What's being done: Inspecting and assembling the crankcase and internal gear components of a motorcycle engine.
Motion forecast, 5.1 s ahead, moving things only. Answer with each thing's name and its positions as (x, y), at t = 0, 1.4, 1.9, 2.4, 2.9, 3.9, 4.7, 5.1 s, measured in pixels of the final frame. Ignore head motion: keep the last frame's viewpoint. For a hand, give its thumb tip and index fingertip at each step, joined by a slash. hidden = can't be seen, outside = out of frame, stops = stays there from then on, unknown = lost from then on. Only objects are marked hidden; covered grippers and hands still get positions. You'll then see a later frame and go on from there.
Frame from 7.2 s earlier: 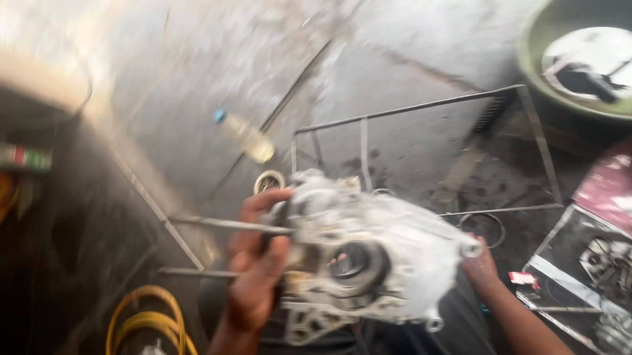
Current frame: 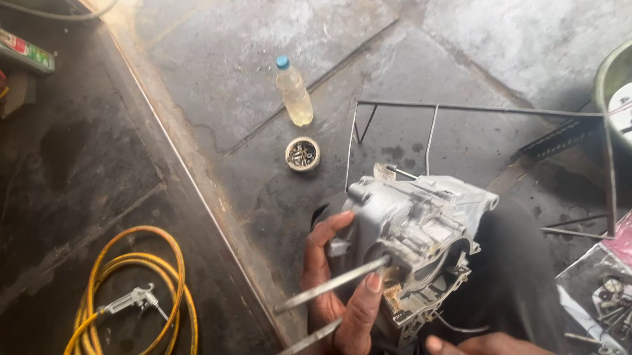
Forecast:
small flat scraper blade: hidden (411, 309) (399, 298) (393, 299) (394, 303) (393, 302) (389, 302) (397, 304)
left hand: (375, 277)/(347, 219) (373, 296)/(352, 235) (367, 280)/(355, 222) (365, 279)/(353, 221) (362, 284)/(352, 217) (364, 284)/(352, 220) (355, 283)/(346, 221) (350, 291)/(352, 225)

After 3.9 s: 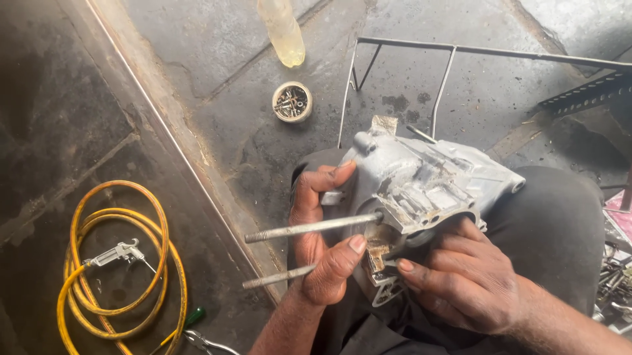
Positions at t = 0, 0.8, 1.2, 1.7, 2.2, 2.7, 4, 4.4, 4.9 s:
silver crankcase half with long studs: (420, 195) (418, 199) (422, 199) (416, 198) (418, 193) (417, 194) (465, 235) stops
left hand: (362, 243)/(349, 171) (352, 242)/(343, 171) (346, 251)/(348, 176) (349, 248)/(349, 176) (352, 245)/(348, 174) (352, 243)/(346, 173) (398, 300)/(403, 263) (398, 304)/(403, 268) (404, 304)/(404, 266)
right hand: (404, 273)/(403, 264) (395, 275)/(395, 264) (407, 280)/(407, 267) (405, 275)/(403, 266) (408, 273)/(403, 262) (392, 278)/(393, 264) (431, 336)/(447, 299) (436, 340)/(441, 301) (442, 350)/(450, 321)

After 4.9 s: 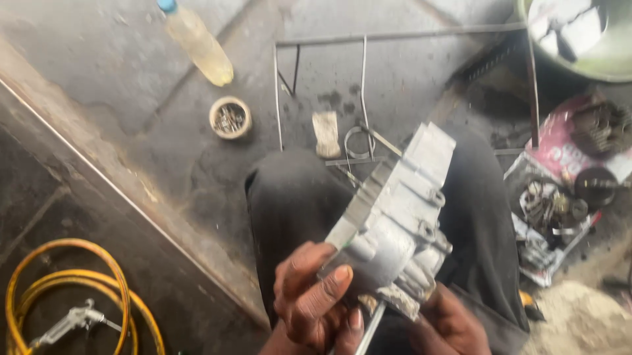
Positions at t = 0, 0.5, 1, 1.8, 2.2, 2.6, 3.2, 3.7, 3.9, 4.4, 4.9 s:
silver crankcase half with long studs: (393, 225) (387, 210) (373, 200) (361, 191) (365, 197) (382, 215) (428, 209) (424, 202) (425, 204) (427, 210) (431, 218)
left hand: (353, 307)/(341, 274) (364, 320)/(347, 286) (354, 264)/(319, 215) (357, 245)/(317, 198) (359, 267)/(321, 226) (304, 281)/(312, 238) (434, 275)/(419, 256) (426, 268)/(402, 250) (423, 275)/(411, 252) (432, 288)/(410, 266) (439, 293)/(416, 270)

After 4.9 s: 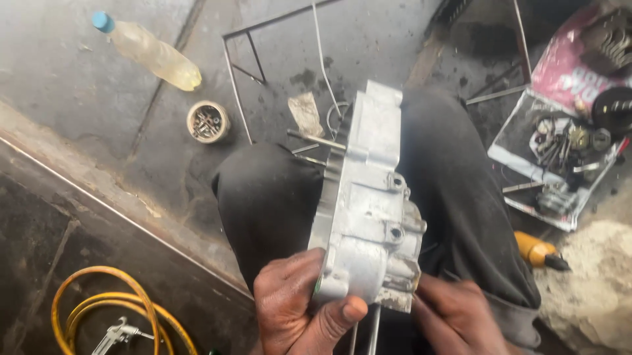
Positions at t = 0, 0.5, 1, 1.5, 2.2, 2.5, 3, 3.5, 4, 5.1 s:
silver crankcase half with long studs: (368, 202) (365, 193) (374, 192) (374, 198) (375, 203) (381, 206) (379, 207) (374, 207) (340, 192) (329, 231)
small flat scraper blade: hidden hidden hidden hidden hidden hidden hidden (396, 288) (419, 264) hidden
left hand: (364, 301)/(367, 260) (358, 297)/(362, 257) (352, 289)/(361, 257) (350, 295)/(357, 252) (344, 288)/(356, 258) (351, 290)/(358, 259) (347, 293)/(362, 260) (341, 288)/(357, 261) (285, 273)/(296, 255) (290, 309)/(303, 259)
right hand: (414, 293)/(402, 292) (418, 307)/(409, 312) (390, 312)/(376, 301) (392, 293)/(375, 281) (393, 283)/(387, 294) (389, 289)/(387, 297) (399, 287)/(393, 293) (404, 292)/(397, 293) (424, 285)/(418, 297) (396, 288)/(388, 276)

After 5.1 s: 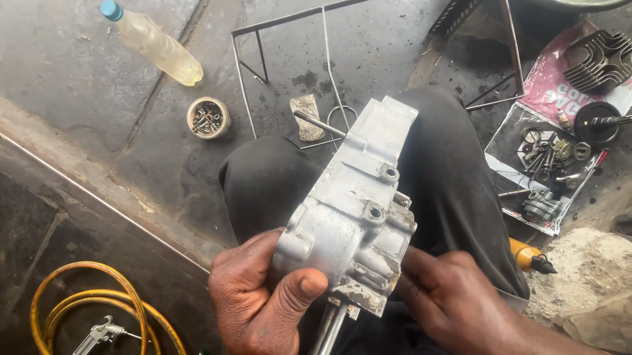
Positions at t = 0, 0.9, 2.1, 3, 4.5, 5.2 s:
silver crankcase half with long studs: (351, 207) (355, 214) (342, 210) (330, 208) (329, 207) (327, 212)
left hand: (320, 270)/(322, 237) (330, 283)/(325, 244) (303, 276)/(311, 235) (276, 269)/(290, 230) (269, 273)/(281, 235) (267, 272)/(278, 231)
right hand: (398, 277)/(390, 268) (385, 314)/(368, 312) (398, 309)/(401, 287) (383, 288)/(387, 272) (384, 290)/(399, 285) (385, 296)/(393, 284)

